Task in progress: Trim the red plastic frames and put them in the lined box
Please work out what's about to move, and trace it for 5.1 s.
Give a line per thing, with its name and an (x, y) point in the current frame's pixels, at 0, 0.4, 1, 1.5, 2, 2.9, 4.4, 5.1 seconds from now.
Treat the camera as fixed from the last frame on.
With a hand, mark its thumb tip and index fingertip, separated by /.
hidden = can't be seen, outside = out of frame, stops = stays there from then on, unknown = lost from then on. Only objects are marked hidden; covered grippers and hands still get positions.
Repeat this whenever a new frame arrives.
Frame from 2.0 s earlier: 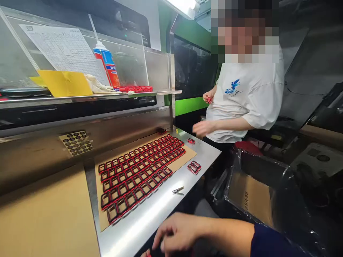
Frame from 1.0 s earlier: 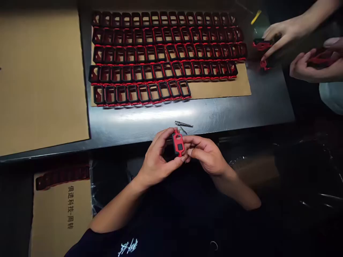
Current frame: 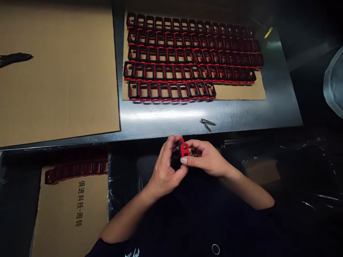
red and black plastic frame: (183, 150) (185, 149) (183, 151) (181, 155) (182, 159) (186, 163) (175, 166) (176, 164)
left hand: (186, 164)/(174, 135) (186, 160)/(185, 145) (190, 162)/(179, 138) (184, 165)/(172, 140) (189, 168)/(163, 150) (196, 175)/(165, 149) (190, 178)/(169, 149) (191, 177)/(168, 147)
right hand: (180, 163)/(181, 154) (184, 160)/(182, 158) (195, 154)/(186, 149) (192, 164)/(184, 157) (179, 173)/(180, 165) (185, 161)/(180, 161) (182, 167)/(176, 162) (182, 166)/(178, 162)

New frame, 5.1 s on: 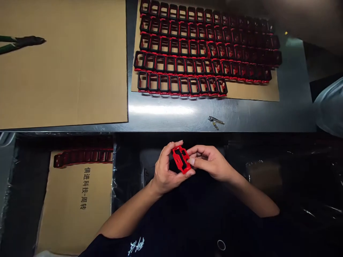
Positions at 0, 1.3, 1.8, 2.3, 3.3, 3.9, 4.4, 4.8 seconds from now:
red and black plastic frame: (181, 159) (43, 177) hidden hidden hidden hidden hidden hidden
red and black plastic frame: (221, 87) (221, 87) (221, 87) (221, 87) (221, 87) (219, 86) (196, 133) (193, 152)
red and black plastic frame: (212, 86) (212, 86) (212, 86) (212, 86) (212, 86) (211, 87) (190, 128) (184, 163)
left hand: (194, 174)/(174, 142) (45, 170)/(41, 173) unknown
right hand: (187, 162)/(183, 158) (162, 173)/(155, 167) (177, 159)/(168, 147) (253, 64)/(254, 56) (256, 47)/(269, 34) (213, 99)/(212, 94) (188, 161)/(184, 145) (187, 168)/(184, 134)

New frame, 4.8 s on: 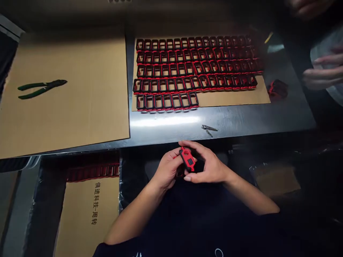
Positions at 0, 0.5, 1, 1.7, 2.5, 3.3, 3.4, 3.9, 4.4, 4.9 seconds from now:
red and black plastic frame: (188, 159) (187, 158) (188, 161) (188, 160) (185, 158) (188, 163) (188, 163) (188, 162) (182, 170) (184, 176)
red and black plastic frame: (180, 170) (177, 170) (177, 172) (180, 167) (175, 165) (177, 171) (175, 171) (179, 169) (173, 175) (174, 180)
left hand: (193, 153)/(192, 156) (185, 160)/(191, 160) (186, 159)/(192, 165) (185, 167)/(189, 148) (191, 168)/(181, 148) (188, 172)/(172, 158) (190, 175)/(170, 147) (189, 173)/(183, 147) (191, 182)/(175, 158) (190, 181)/(181, 165)
right hand: (184, 175)/(179, 142) (183, 178)/(179, 146) (183, 178)/(180, 148) (192, 163)/(189, 167) (194, 165)/(187, 164) (187, 166)/(181, 159) (189, 163)/(182, 161) (184, 174)/(182, 164) (189, 171)/(181, 169) (186, 172)/(182, 174)

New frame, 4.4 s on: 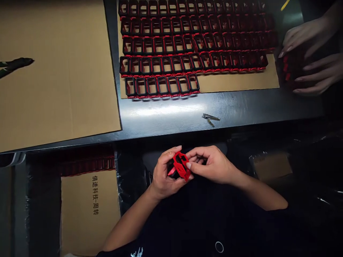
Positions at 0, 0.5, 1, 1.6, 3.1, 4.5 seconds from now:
red and black plastic frame: (182, 166) (184, 171) (185, 173) (185, 172) (179, 164) (153, 162)
red and black plastic frame: (173, 171) (174, 177) (175, 179) (175, 178) (171, 170) (146, 177)
left hand: (192, 177)/(174, 153) (191, 175)/(181, 161) (190, 178)/(183, 164) (192, 179)/(181, 162) (191, 178)/(175, 151) (156, 168)/(131, 156)
right hand: (189, 166)/(181, 163) (186, 167)/(182, 169) (187, 169)/(183, 172) (191, 170)/(183, 173) (193, 169)/(181, 163) (186, 152)/(177, 155)

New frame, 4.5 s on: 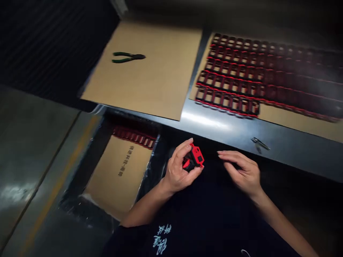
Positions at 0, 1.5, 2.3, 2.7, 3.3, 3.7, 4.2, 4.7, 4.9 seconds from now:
red and black plastic frame: (188, 164) (231, 157) (240, 169) (232, 163) (229, 164) (228, 166) (229, 173) (225, 170) (218, 167)
left hand: (194, 162)/(186, 142) (229, 148)/(233, 144) (233, 178)/(242, 152) (224, 175)/(234, 149) (229, 177)/(230, 145) (223, 174)/(227, 158) (225, 185)/(222, 148) (219, 180)/(226, 150) (218, 182)/(220, 153)
right hand: (226, 160)/(219, 159) (219, 168)/(226, 161) (256, 170)/(238, 170) (236, 175)/(229, 173) (239, 172)/(232, 166) (222, 173)/(225, 165) (233, 172)/(225, 168) (228, 168)/(221, 170) (229, 169)/(225, 167)

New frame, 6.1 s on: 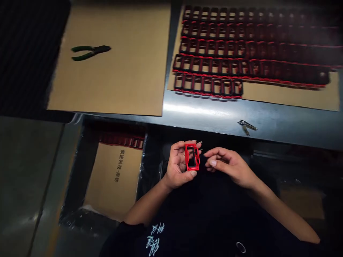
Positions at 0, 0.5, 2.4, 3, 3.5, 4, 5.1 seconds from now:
red and black plastic frame: (192, 157) (125, 163) hidden (143, 155) stops
red and black plastic frame: (237, 89) (237, 89) (237, 89) (214, 138) (222, 142) (220, 155) (218, 156)
red and black plastic frame: (227, 87) (227, 87) (227, 87) (206, 135) (210, 143) (208, 152) (203, 158)
left hand: (193, 172)/(185, 144) (109, 175)/(122, 155) unknown
right hand: (208, 161)/(205, 157) (208, 154)/(207, 151) (272, 96)/(273, 84) (209, 154)/(206, 150) (219, 159)/(212, 146) (218, 172)/(221, 135) (215, 168)/(215, 137)

